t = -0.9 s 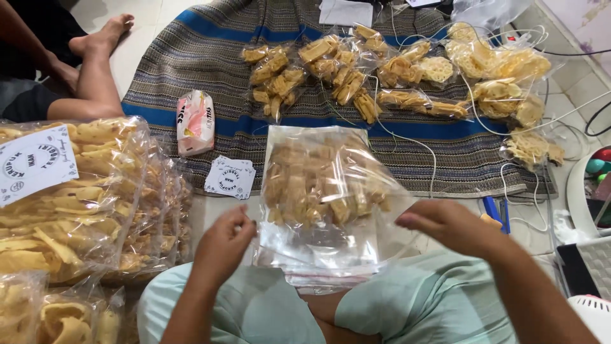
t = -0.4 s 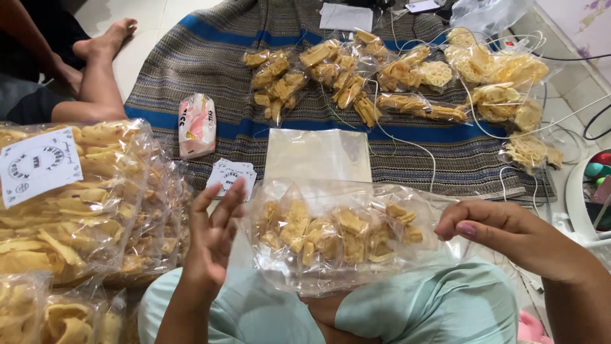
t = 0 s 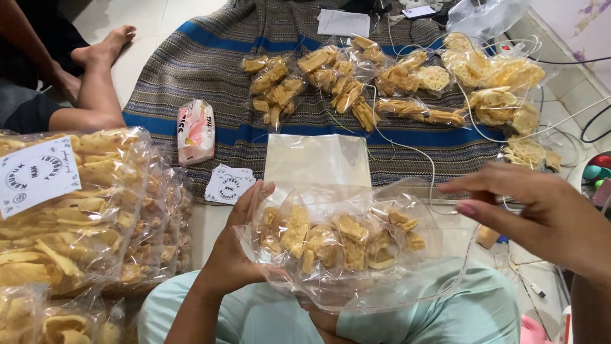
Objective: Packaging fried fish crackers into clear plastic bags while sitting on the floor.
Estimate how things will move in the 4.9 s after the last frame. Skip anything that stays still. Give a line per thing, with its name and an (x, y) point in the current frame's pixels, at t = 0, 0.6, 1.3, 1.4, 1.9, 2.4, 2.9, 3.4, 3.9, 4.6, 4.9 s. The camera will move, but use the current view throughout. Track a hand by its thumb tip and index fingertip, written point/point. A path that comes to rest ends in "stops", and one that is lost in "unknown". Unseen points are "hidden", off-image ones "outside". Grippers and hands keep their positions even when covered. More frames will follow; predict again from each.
large clear plastic bag of fish cracker packets: (336, 241) (336, 236) (341, 224) (342, 227) (337, 270) (319, 194) (317, 189) (314, 196) (319, 195) (323, 195) (318, 193)
left hand: (290, 278)/(262, 184) (287, 269)/(260, 186) (246, 209)/(250, 189) (246, 210)/(254, 193) (236, 223)/(232, 211) (294, 203)/(273, 168) (322, 223)/(319, 199) (327, 292)/(317, 287) (331, 301)/(313, 280) (329, 297)/(313, 280) (344, 292)/(335, 275)
right hand: (460, 215)/(436, 198) (448, 192)/(415, 173) (437, 214)/(434, 203) (438, 214)/(435, 207) (399, 281)/(401, 255) (370, 212)/(368, 185) (343, 215)/(344, 191) (341, 214)/(336, 206) (299, 269)/(285, 257) (300, 269)/(289, 256) (336, 277)/(327, 266)

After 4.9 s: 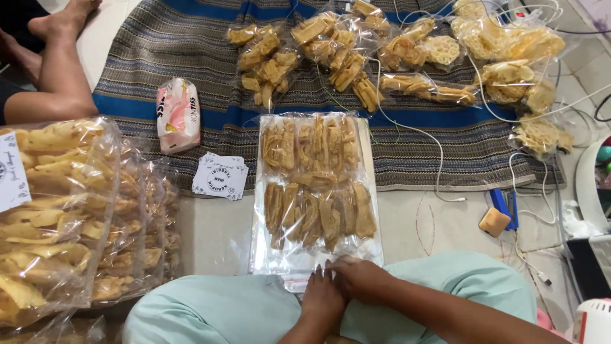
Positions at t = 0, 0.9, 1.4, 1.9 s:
left hand: (345, 291)/(335, 273) (342, 289)/(330, 268) (334, 291)/(318, 268) (325, 291)/(302, 274)
right hand: (337, 280)/(327, 268) (349, 274)/(347, 258) (324, 274)/(302, 243) (294, 277)/(279, 272)

